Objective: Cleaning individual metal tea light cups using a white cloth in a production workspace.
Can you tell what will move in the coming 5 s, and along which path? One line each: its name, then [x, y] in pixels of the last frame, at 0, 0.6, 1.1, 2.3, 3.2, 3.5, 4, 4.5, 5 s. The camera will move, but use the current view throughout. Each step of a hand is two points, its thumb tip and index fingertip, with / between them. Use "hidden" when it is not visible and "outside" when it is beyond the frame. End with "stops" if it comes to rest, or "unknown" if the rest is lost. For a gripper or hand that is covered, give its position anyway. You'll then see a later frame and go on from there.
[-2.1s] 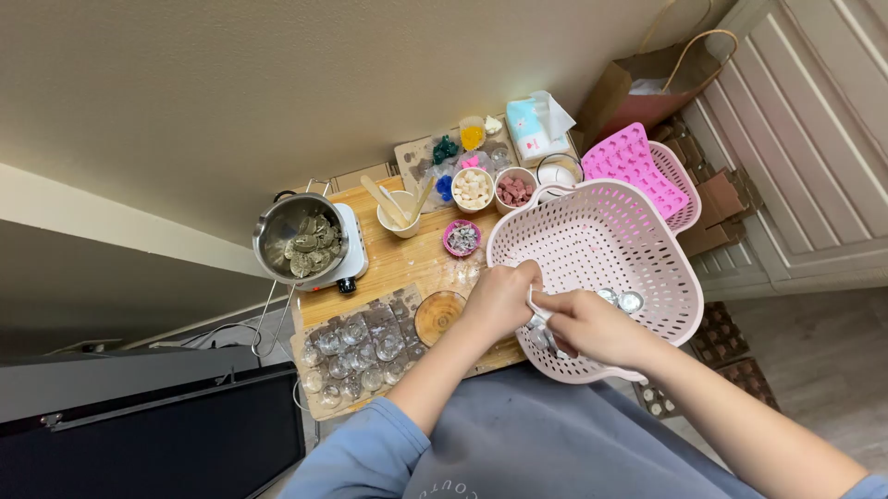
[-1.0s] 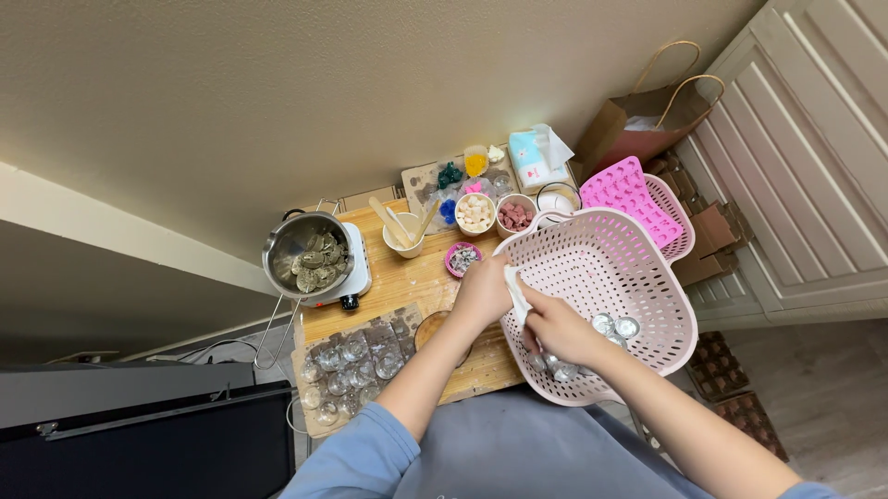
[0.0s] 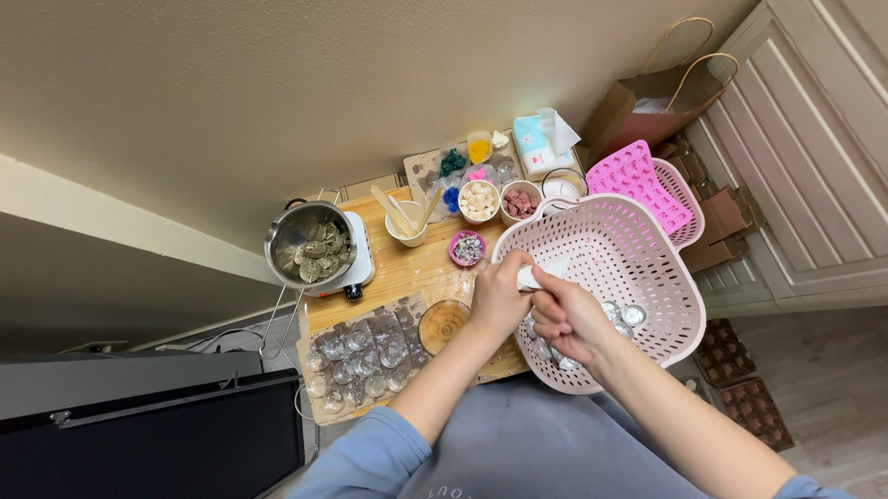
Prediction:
white cloth: [538, 274] [598, 257] [558, 271] [529, 303] [573, 283] [556, 293] [590, 267] [557, 283] [565, 275]
clear tea light cup: [524, 279] [513, 277] [528, 287] hidden [508, 279] [508, 276] [536, 277] [548, 285] [560, 279]
left hand: [540, 279]/[530, 264] [547, 290]/[521, 265] [553, 305]/[549, 282] [529, 305]/[527, 296] [521, 292]/[508, 266] [537, 288]/[501, 260] [560, 303]/[556, 258] [571, 311]/[563, 249] [544, 271]/[547, 271]
right hand: [541, 269]/[544, 295] [593, 261]/[579, 269] [569, 291]/[576, 270] [548, 321]/[531, 302] [583, 281]/[570, 277] [563, 304]/[560, 288] [602, 271]/[602, 257] [566, 284]/[576, 275] [580, 275]/[578, 263]

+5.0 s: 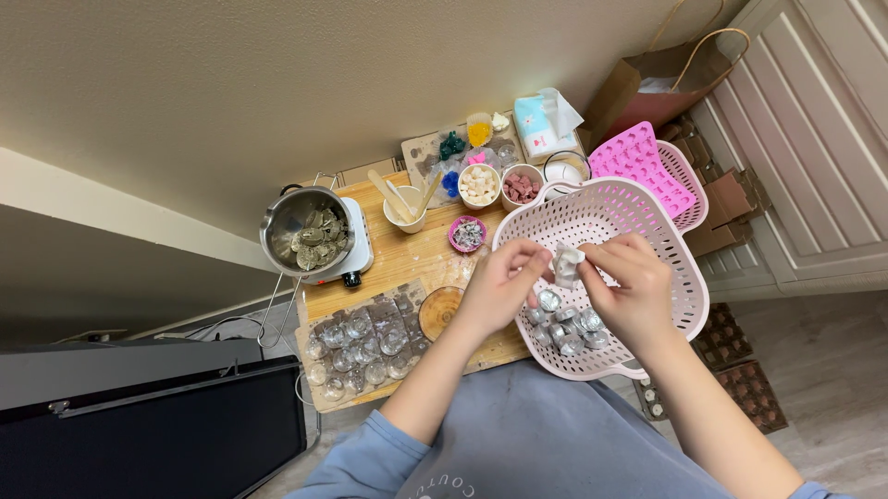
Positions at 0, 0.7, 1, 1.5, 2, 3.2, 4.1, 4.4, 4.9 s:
clear tea light cup: [562, 266] [570, 269] [573, 280] [563, 274] [565, 284] [562, 287] [561, 276] [566, 277] [569, 275]
left hand: [546, 257]/[549, 259] [578, 283]/[569, 265] [590, 308]/[578, 263] [543, 262]/[558, 259] [570, 287]/[563, 270] [555, 281]/[564, 286] [574, 303]/[559, 253] [559, 280]/[568, 289] [574, 293]/[583, 277]
right hand: [582, 262]/[581, 250] [584, 263]/[585, 254] [582, 272]/[579, 270] [595, 280]/[586, 273] [575, 282]/[569, 268] [582, 269]/[583, 259] [580, 271]/[573, 261] [582, 271]/[585, 262] [582, 268]/[583, 256]

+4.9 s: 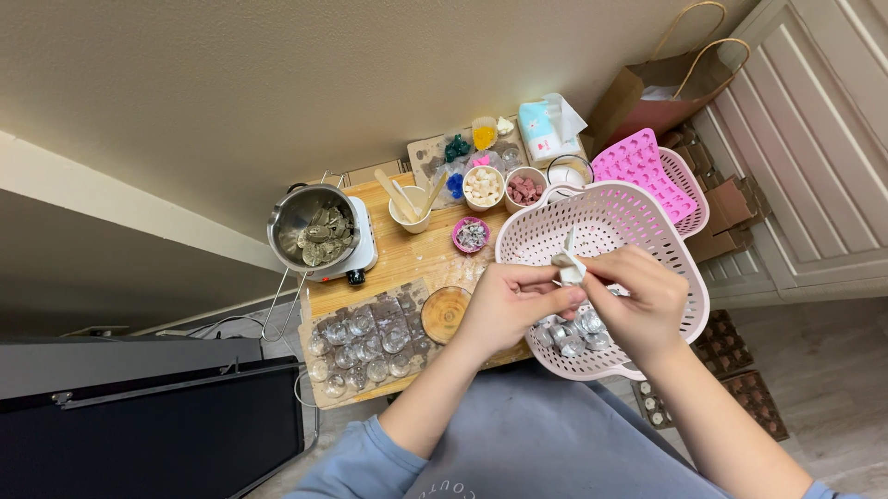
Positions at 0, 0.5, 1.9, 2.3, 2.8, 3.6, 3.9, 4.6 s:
white cloth: [570, 266] [570, 295] [569, 272] [586, 304] [604, 271] [549, 288] [572, 283] [619, 273]
clear tea light cup: [569, 277] [567, 296] [566, 287] [580, 307] [543, 269] [545, 291] [534, 288] [510, 280]
left hand: [574, 296]/[583, 279] [573, 319]/[569, 276] [587, 309]/[560, 281] [590, 334]/[574, 303] [539, 271]/[555, 251] [534, 261]/[560, 279] [531, 257]/[556, 278] [487, 245]/[527, 271]
right hand: [582, 271]/[583, 259] [570, 290]/[566, 292] [579, 285]/[574, 279] [581, 307]/[578, 310] [610, 275]/[618, 273] [554, 290]/[555, 274] [547, 288]/[547, 271] [605, 265]/[600, 263]

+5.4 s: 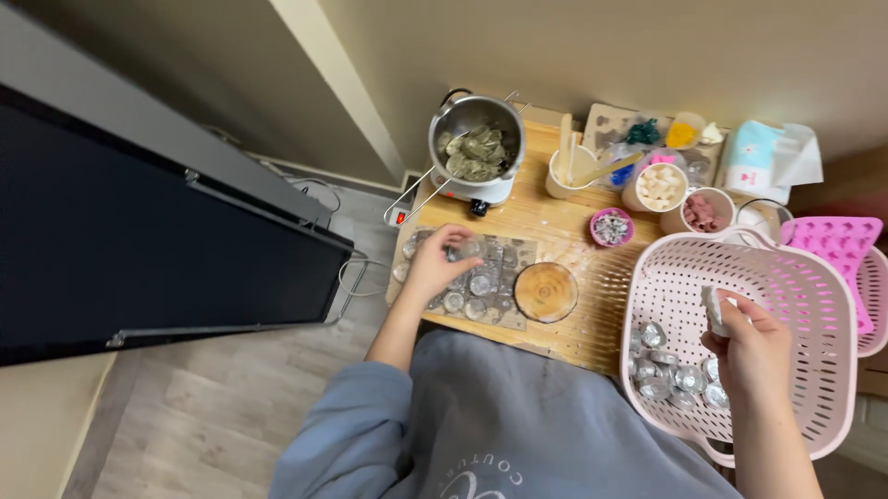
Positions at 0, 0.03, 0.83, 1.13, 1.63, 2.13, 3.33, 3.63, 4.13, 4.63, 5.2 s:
white cloth: [716, 310] [713, 309] [694, 308] [684, 300] [679, 294] [628, 322] [755, 385] [733, 357] [716, 357] [698, 372] [739, 369]
clear tea light cup: [402, 272] [402, 272] [402, 272] [402, 272] [397, 283] [581, 301] [699, 346] [687, 346] hidden hidden [734, 346]
left hand: [482, 265]/[472, 236] [483, 265]/[474, 237] [416, 262]/[422, 240] [387, 295]/[386, 267] [401, 299]/[391, 274] [576, 320]/[586, 279] [707, 325]/[714, 344] [705, 318]/[707, 337] [714, 323]/[709, 337] [715, 340]/[717, 340] [738, 333]/[730, 328]
right hand: [720, 301]/[712, 295] [717, 300]/[709, 293] [702, 298]/[689, 297] [692, 290]/[680, 287] [685, 284]/[675, 281] [632, 308]/[620, 302] [758, 385]/[772, 374] [733, 369]/[744, 349] [702, 377]/[693, 354] [715, 377]/[688, 367] [729, 369]/[714, 352]

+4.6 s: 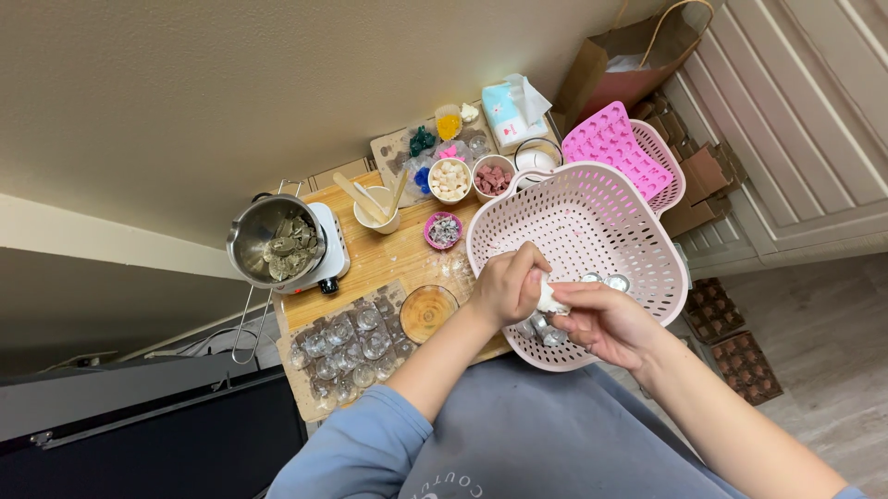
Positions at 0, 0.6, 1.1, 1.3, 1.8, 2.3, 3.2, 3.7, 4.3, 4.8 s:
white cloth: [549, 297] [569, 275] [567, 299] [562, 293] [559, 300] [565, 286] [572, 301] [577, 306] [591, 283] [580, 301]
clear tea light cup: hidden [554, 262] hidden hidden hidden [552, 274] hidden hidden [570, 271] [553, 271]
left hand: [536, 267]/[541, 265] [542, 254]/[544, 249] [556, 273]/[554, 269] [559, 285]/[554, 271] [550, 256]/[549, 267] [565, 285]/[559, 257] [564, 290]/[561, 273] [565, 265]/[564, 272] [576, 279]/[568, 286] [573, 298]/[553, 281]
right hand: [561, 292]/[542, 297] [562, 281]/[549, 274] [568, 284]/[554, 294] [569, 289]/[556, 295] [561, 289]/[542, 294] [574, 281]/[558, 289] [574, 284]/[565, 295] [578, 288]/[558, 284] [586, 282]/[566, 285] [585, 285]/[578, 297]

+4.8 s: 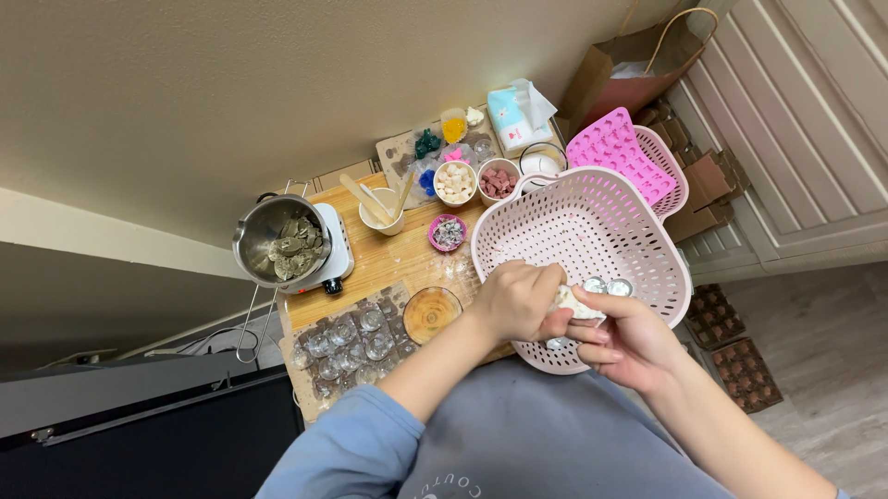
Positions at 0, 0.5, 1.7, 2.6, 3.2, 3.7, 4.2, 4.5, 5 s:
white cloth: [579, 305] [611, 282] [596, 271] [564, 280] [563, 278] [621, 248] [590, 276] [583, 274] [575, 286]
clear tea light cup: [552, 274] [534, 273] [565, 284] [554, 285] [556, 287] [559, 272] [562, 280] [558, 279] [538, 266]
left hand: [572, 302]/[553, 284] [526, 279]/[553, 268] [576, 310]/[556, 270] [575, 307]/[535, 251] [576, 302]/[548, 305] [569, 312]/[566, 247] [572, 311]/[572, 251] [571, 312]/[567, 254] [548, 287]/[558, 253]
right hand: [584, 289]/[577, 301] [619, 266]/[606, 280] [612, 269]/[612, 248] [573, 278]/[563, 264] [574, 281]/[566, 262] [625, 251]/[612, 237] [598, 279]/[585, 255] [593, 280]/[580, 265] [601, 291]/[578, 271]

